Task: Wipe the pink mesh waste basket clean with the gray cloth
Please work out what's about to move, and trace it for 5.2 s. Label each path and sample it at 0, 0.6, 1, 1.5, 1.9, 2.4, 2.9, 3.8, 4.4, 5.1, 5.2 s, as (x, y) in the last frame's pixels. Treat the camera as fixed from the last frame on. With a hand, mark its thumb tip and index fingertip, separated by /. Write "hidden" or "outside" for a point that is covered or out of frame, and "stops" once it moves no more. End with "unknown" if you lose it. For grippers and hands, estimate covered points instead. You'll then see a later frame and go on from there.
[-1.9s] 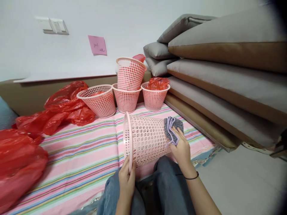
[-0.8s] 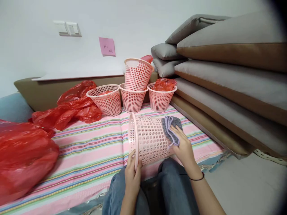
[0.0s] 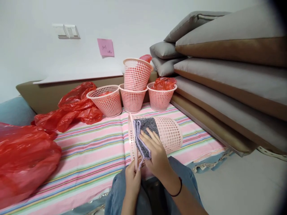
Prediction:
pink mesh waste basket: (155, 139) (155, 139) (154, 139) (154, 139) (154, 138) (154, 138) (154, 140) (156, 146) (157, 142) (145, 148) (142, 148)
gray cloth with purple trim: (146, 134) (150, 149) (148, 139) (166, 130) (183, 133) (149, 151) (187, 125) (153, 128) (159, 134) (149, 153) (148, 156)
left hand: (142, 160)/(144, 157) (141, 161)/(143, 161) (142, 160)/(143, 160) (142, 161)/(141, 172) (142, 161)/(143, 171) (142, 161)/(143, 168) (147, 164)/(149, 171) (154, 175)/(148, 161) (151, 153)/(145, 140) (128, 175)/(115, 165) (129, 178)/(117, 166)
right hand: (147, 153)/(139, 136) (152, 169)/(142, 152) (149, 156)/(141, 140) (169, 145)/(164, 130) (182, 147)/(181, 133) (155, 172)/(146, 151) (185, 133)/(183, 127) (158, 142)/(149, 130) (165, 153)/(156, 137) (146, 174)/(143, 159) (147, 177)/(143, 161)

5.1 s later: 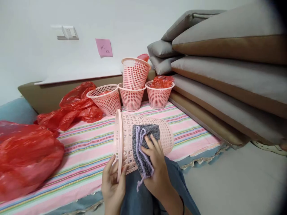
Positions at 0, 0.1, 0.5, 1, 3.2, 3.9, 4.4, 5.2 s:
pink mesh waste basket: (142, 141) (139, 142) (137, 139) (141, 139) hidden (144, 134) stops
gray cloth with purple trim: (146, 145) (145, 148) (145, 146) (137, 154) (139, 156) (170, 136) (154, 141) (162, 138)
left hand: (127, 166)/(115, 157) (127, 168)/(117, 159) (130, 161)/(130, 149) (123, 162)/(136, 170) unknown
right hand: (143, 164)/(140, 150) (144, 167)/(140, 152) (145, 163)/(143, 145) (138, 173)/(130, 157) (139, 172)/(135, 156) (165, 145)/(167, 136) (151, 154)/(151, 142) (161, 150)/(158, 139)

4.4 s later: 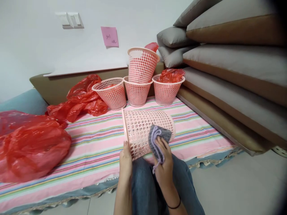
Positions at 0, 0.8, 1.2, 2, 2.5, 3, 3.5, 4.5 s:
gray cloth with purple trim: (159, 140) (168, 136) (176, 137) (153, 141) (178, 137) (139, 148) (152, 141) (139, 139)
left hand: (126, 140)/(139, 143) (129, 144)/(138, 143) (130, 151)/(137, 151) (132, 158)/(136, 165) (130, 160)/(136, 159) (131, 160)/(136, 161) (130, 160)/(137, 158) (129, 159)/(137, 157)
right hand: (155, 153)/(155, 140) (166, 150)/(163, 137) (170, 147)/(171, 136) (156, 158)/(149, 144) (173, 148)/(174, 138) (142, 168)/(131, 151) (155, 157)/(149, 142) (140, 156)/(131, 140)

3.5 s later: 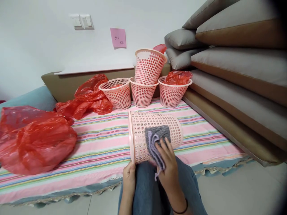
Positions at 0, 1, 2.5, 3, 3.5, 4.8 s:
gray cloth with purple trim: (158, 143) (145, 140) (144, 134) (180, 126) (185, 127) (145, 142)
left hand: (135, 161)/(141, 160) (134, 159)/(141, 158) (134, 161)/(141, 159) (135, 162)/(141, 161) (130, 152)/(139, 162) (131, 147)/(136, 144)
right hand: (161, 160)/(156, 144) (146, 158)/(138, 141) (145, 153)/(136, 136) (178, 137)/(176, 126) (183, 136)/(182, 126) (143, 158)/(136, 143)

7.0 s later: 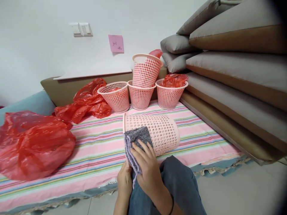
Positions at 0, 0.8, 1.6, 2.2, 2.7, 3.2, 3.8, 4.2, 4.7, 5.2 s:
pink mesh waste basket: (150, 137) (152, 137) (151, 137) (150, 137) (152, 138) (153, 143) (153, 163) (158, 160) (155, 159) (155, 160)
gray cloth with purple trim: (138, 146) (173, 135) (172, 135) (169, 135) (176, 145) (196, 154) (173, 163) (155, 171) (183, 150) (182, 152)
left hand: (129, 164)/(135, 159) (130, 148)/(131, 143) (131, 143)/(133, 151) (133, 145)/(135, 150) (136, 159)/(138, 166) (144, 166)/(143, 166) (139, 184)/(141, 189) (144, 186)/(147, 193) (143, 184)/(146, 193) (142, 184)/(141, 201)
right hand: (139, 165)/(129, 150) (175, 151)/(168, 135) (170, 150)/(165, 137) (170, 151)/(163, 137) (177, 160)/(172, 146) (194, 163)/(195, 151) unknown

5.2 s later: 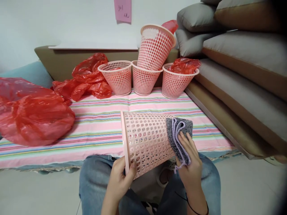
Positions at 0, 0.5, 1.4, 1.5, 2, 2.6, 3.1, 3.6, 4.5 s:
pink mesh waste basket: (151, 142) (151, 140) (152, 138) (152, 138) (152, 139) (152, 138) (152, 137) (152, 136) (149, 138)
gray cloth with purple trim: (179, 137) (169, 140) (157, 144) (158, 145) (157, 145) (157, 143) (155, 143) (154, 139) (167, 130)
left hand: (135, 160)/(133, 174) (133, 155)/(120, 139) (145, 154)/(144, 145) (144, 154)/(143, 143) (140, 154)/(145, 141) (141, 154)/(147, 140) (139, 151)/(143, 141) (141, 153)/(141, 139) (131, 156)/(122, 141)
right hand: (176, 151)/(178, 136) (169, 157)/(167, 140) (149, 185)/(152, 146) (155, 169)/(154, 145) (151, 148)/(157, 130) (155, 146)/(150, 125) (151, 139)/(146, 125) (148, 136)/(144, 127) (162, 127)/(163, 116)

